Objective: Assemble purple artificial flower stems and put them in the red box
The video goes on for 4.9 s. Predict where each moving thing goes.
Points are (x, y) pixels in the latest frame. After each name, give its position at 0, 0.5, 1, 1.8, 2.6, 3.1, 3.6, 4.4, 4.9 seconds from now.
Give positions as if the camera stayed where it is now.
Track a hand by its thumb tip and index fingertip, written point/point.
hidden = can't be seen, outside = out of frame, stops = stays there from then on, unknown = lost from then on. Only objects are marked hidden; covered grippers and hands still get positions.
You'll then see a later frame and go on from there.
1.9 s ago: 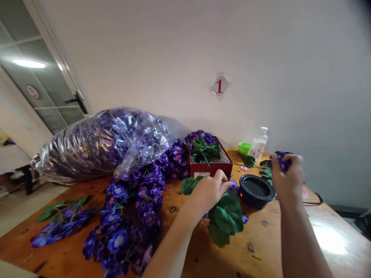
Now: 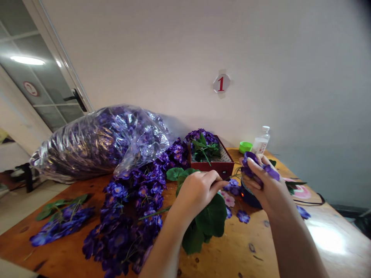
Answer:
leafy artificial flower stem: (206, 212) (202, 205) (208, 204) (206, 196) (198, 199) (189, 198) (198, 186) (204, 191) (222, 198)
purple flower cluster: (257, 167) (253, 169) (259, 164) (201, 133) (198, 112) (180, 110) (199, 122) (205, 122) (234, 131)
purple flower cluster: hidden hidden hidden hidden hidden hidden (281, 156) (225, 161) (244, 171)
left hand: (226, 183)/(218, 185) (226, 183)/(218, 186) (227, 180)/(221, 181) (196, 157)/(197, 165) (190, 164)/(196, 169) (180, 163)/(187, 171) (196, 159)/(200, 173) (203, 160)/(202, 174) (223, 170)/(219, 184)
right hand: (248, 160)/(256, 165) (235, 170)/(251, 170) (252, 169)/(260, 157) (203, 211)/(194, 197) unknown

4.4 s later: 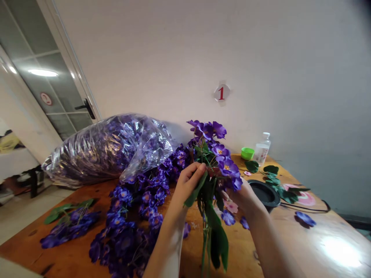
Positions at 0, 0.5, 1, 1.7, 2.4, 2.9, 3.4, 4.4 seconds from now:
leafy artificial flower stem: (208, 193) (224, 199) (211, 182) (219, 176) (218, 176) stops
purple flower cluster: (207, 130) (233, 138) (209, 132) (213, 135) stops
purple flower cluster: (226, 166) (244, 175) (243, 174) (241, 172) (254, 177) (262, 180) (259, 181) (262, 179)
left hand: (206, 165)/(205, 178) (224, 173)/(221, 187) (205, 164)/(209, 166) (209, 167)/(210, 168) (214, 169)/(213, 177) stops
right hand: (220, 176)/(217, 176) (229, 176)/(227, 172) unknown

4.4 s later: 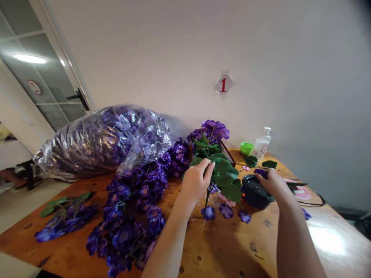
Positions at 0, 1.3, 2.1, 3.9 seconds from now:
leafy artificial flower stem: (218, 168) (220, 203) (218, 199) (208, 156)
purple flower cluster: (261, 174) (254, 161) (251, 160) (192, 121)
left hand: (214, 165)/(213, 170) (232, 184)/(225, 181) (230, 184)/(223, 181) (182, 152)/(184, 148)
right hand: (254, 173)/(259, 173) (248, 160)/(253, 160) (242, 162)/(245, 163) (205, 185)/(206, 189)

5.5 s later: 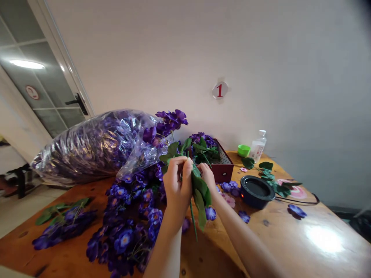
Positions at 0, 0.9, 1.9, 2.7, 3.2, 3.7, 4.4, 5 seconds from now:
leafy artificial flower stem: (190, 166) (187, 170) (187, 172) (195, 172) (206, 181) (211, 181) (212, 169) (194, 160)
purple flower cluster: (155, 134) (164, 133) hidden hidden hidden hidden hidden hidden
purple flower cluster: hidden hidden (209, 160) (220, 163) (228, 166) (244, 168) (232, 170) (224, 172)
left hand: (188, 163)/(190, 162) (189, 160)/(190, 160) (185, 155)/(188, 168) (192, 156)/(192, 170) (210, 163)/(203, 178) (222, 175)/(215, 186) (189, 167)/(202, 176) (184, 162)/(198, 166)

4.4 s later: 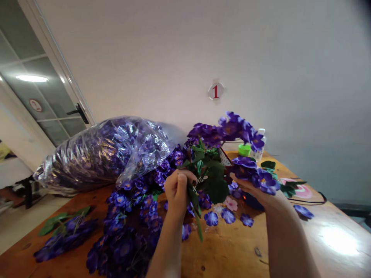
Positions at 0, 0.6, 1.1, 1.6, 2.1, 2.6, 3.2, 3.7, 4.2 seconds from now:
leafy artificial flower stem: (206, 174) (187, 166) (190, 159) (188, 162) (185, 169) (186, 169) (186, 169) (188, 169) (196, 177)
purple flower cluster: (228, 174) (221, 175) (224, 177) (247, 164) (261, 173) (256, 175) (256, 177) (256, 176) (261, 172)
left hand: (182, 173)/(196, 182) (176, 168)/(192, 171) (178, 161)/(188, 159) (176, 160)/(186, 161) (182, 161)/(192, 162) (184, 161)/(195, 164) (186, 162)/(197, 161) (187, 162)/(198, 163) (199, 166)/(201, 167)

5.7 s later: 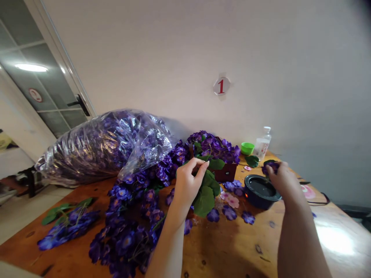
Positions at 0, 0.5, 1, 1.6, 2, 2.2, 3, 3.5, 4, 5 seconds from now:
leafy artificial flower stem: (206, 181) (213, 192) (214, 196) (214, 197) (213, 197) (213, 197) (209, 192) (185, 172) (173, 165) (172, 165)
purple flower cluster: (271, 168) (266, 160) (261, 162) (256, 164) (254, 165) (252, 162) (248, 159) (178, 130) (145, 127) (136, 127)
purple flower cluster: hidden hidden hidden hidden hidden hidden hidden hidden (216, 166) (231, 157)
left hand: (208, 164)/(208, 168) (221, 171)/(220, 175) (227, 176)/(225, 179) (227, 177)/(226, 180) (226, 178)/(225, 181) (225, 178)/(223, 181) (215, 171)/(214, 175) (173, 157)/(175, 162) (155, 155)/(159, 161) (151, 157)/(157, 161)
right hand: (264, 165)/(269, 166) (265, 155)/(262, 154) unknown

